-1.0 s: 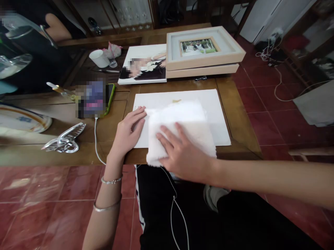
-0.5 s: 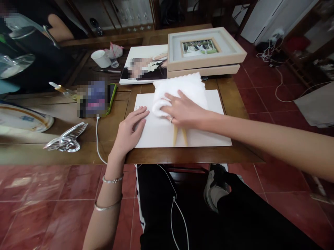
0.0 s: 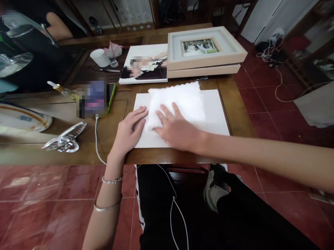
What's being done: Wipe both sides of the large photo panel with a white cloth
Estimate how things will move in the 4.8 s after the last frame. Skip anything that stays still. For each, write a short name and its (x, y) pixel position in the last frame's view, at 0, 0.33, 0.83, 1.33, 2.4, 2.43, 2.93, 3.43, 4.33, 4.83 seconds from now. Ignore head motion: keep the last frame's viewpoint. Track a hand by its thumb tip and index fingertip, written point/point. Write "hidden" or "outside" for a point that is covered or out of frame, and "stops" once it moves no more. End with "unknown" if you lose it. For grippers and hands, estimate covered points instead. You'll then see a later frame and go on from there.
white fluffy cloth: (176, 111) (174, 136) (179, 93) (163, 134) (186, 86) (190, 86) (220, 99) (216, 107) (223, 135) (216, 95)
left hand: (146, 119)/(151, 112) (145, 120)/(151, 114) (143, 117)/(149, 108) (124, 117)/(140, 102) (145, 119)/(150, 113) stops
right hand: (161, 133)/(155, 126) (153, 159)/(152, 153) (161, 108)/(156, 102) (152, 164)/(147, 162) (169, 94)/(175, 100) (174, 94)/(180, 100) (206, 117)/(203, 120) (209, 128)/(202, 130) (217, 161)/(212, 165) (205, 113)/(199, 114)

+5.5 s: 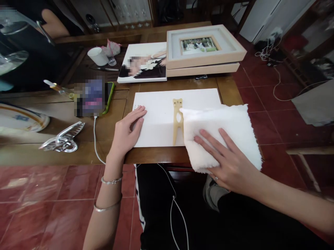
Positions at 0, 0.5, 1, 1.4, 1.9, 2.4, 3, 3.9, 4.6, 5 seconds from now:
white fluffy cloth: (221, 138) (212, 99) (212, 104) (220, 139) (210, 92) (210, 109) (203, 116) (200, 120) (191, 93) (189, 89)
right hand: (205, 165)/(204, 167) (202, 119)/(194, 120) (195, 124)/(190, 122) (200, 167)/(206, 170) (196, 107)/(193, 109) (194, 126)/(188, 125) (192, 138)/(182, 135) (183, 146)/(177, 141) (176, 109)/(172, 109) (172, 104)/(169, 102)

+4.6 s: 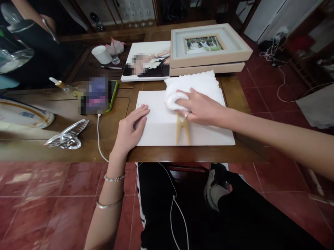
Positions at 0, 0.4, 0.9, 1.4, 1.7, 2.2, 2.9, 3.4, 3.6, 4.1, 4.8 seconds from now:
white fluffy cloth: (195, 93) (193, 89) (190, 140) (184, 96) (185, 88) (182, 139) (177, 89) (176, 141) (177, 129) (177, 87) (178, 136)
left hand: (147, 117)/(152, 111) (147, 117)/(152, 111) (146, 117)/(152, 110) (147, 117)/(152, 110) (147, 117)/(152, 111) (146, 117)/(153, 111) (147, 117)/(152, 109) (145, 116)/(152, 109) (145, 117)/(153, 109) (139, 114)/(149, 105) (129, 116)/(143, 101)
right hand: (179, 109)/(175, 109) (175, 104)/(172, 102) (166, 172)/(172, 164) (168, 114)/(164, 111) (167, 102)/(164, 100) (159, 168)/(163, 163) (159, 100)/(158, 100) (155, 165)/(154, 160) (160, 156)/(155, 150) (160, 98)/(159, 97) (168, 167)/(167, 165)

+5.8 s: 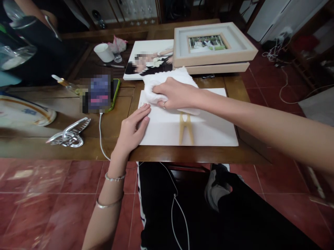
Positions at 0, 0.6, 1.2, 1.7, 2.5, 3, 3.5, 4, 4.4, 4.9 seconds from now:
white fluffy cloth: (172, 88) (220, 85) (227, 132) (225, 113) (225, 131) (221, 114) (216, 90) (208, 134) (207, 100) (208, 91)
right hand: (161, 102)/(160, 101) (210, 94)/(216, 100) (221, 158)/(210, 158) (215, 135)/(208, 135) (212, 155)/(206, 154) (208, 137)/(201, 134) (203, 106)/(197, 107) (192, 160)/(188, 159) (199, 119)/(190, 119) (197, 109)/(189, 110)

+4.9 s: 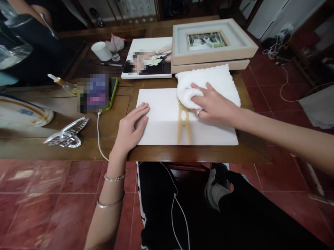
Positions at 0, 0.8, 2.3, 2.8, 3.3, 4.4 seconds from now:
white fluffy cloth: (208, 89) (199, 119) (181, 129) (188, 83) (184, 138) (178, 115)
right hand: (196, 108)/(189, 109) (193, 145)/(182, 142) (170, 156)/(162, 149) (177, 97)/(170, 94) (160, 163)/(160, 155) (161, 138)/(157, 132)

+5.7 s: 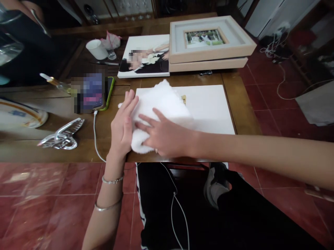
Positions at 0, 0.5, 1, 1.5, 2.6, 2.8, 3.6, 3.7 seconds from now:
white fluffy cloth: (159, 115) (188, 115) (159, 86) (206, 80) (223, 108) (222, 83) (226, 134) (224, 127)
left hand: (129, 117)/(141, 97) (144, 114)/(149, 107) (144, 116)/(149, 111) stops
right hand: (153, 142)/(146, 141) (180, 141)/(174, 141) (148, 103)/(146, 104) (193, 88)/(200, 94) (219, 132)/(217, 138) (213, 99)/(221, 107) (215, 164)/(210, 166) (214, 153)/(205, 153)

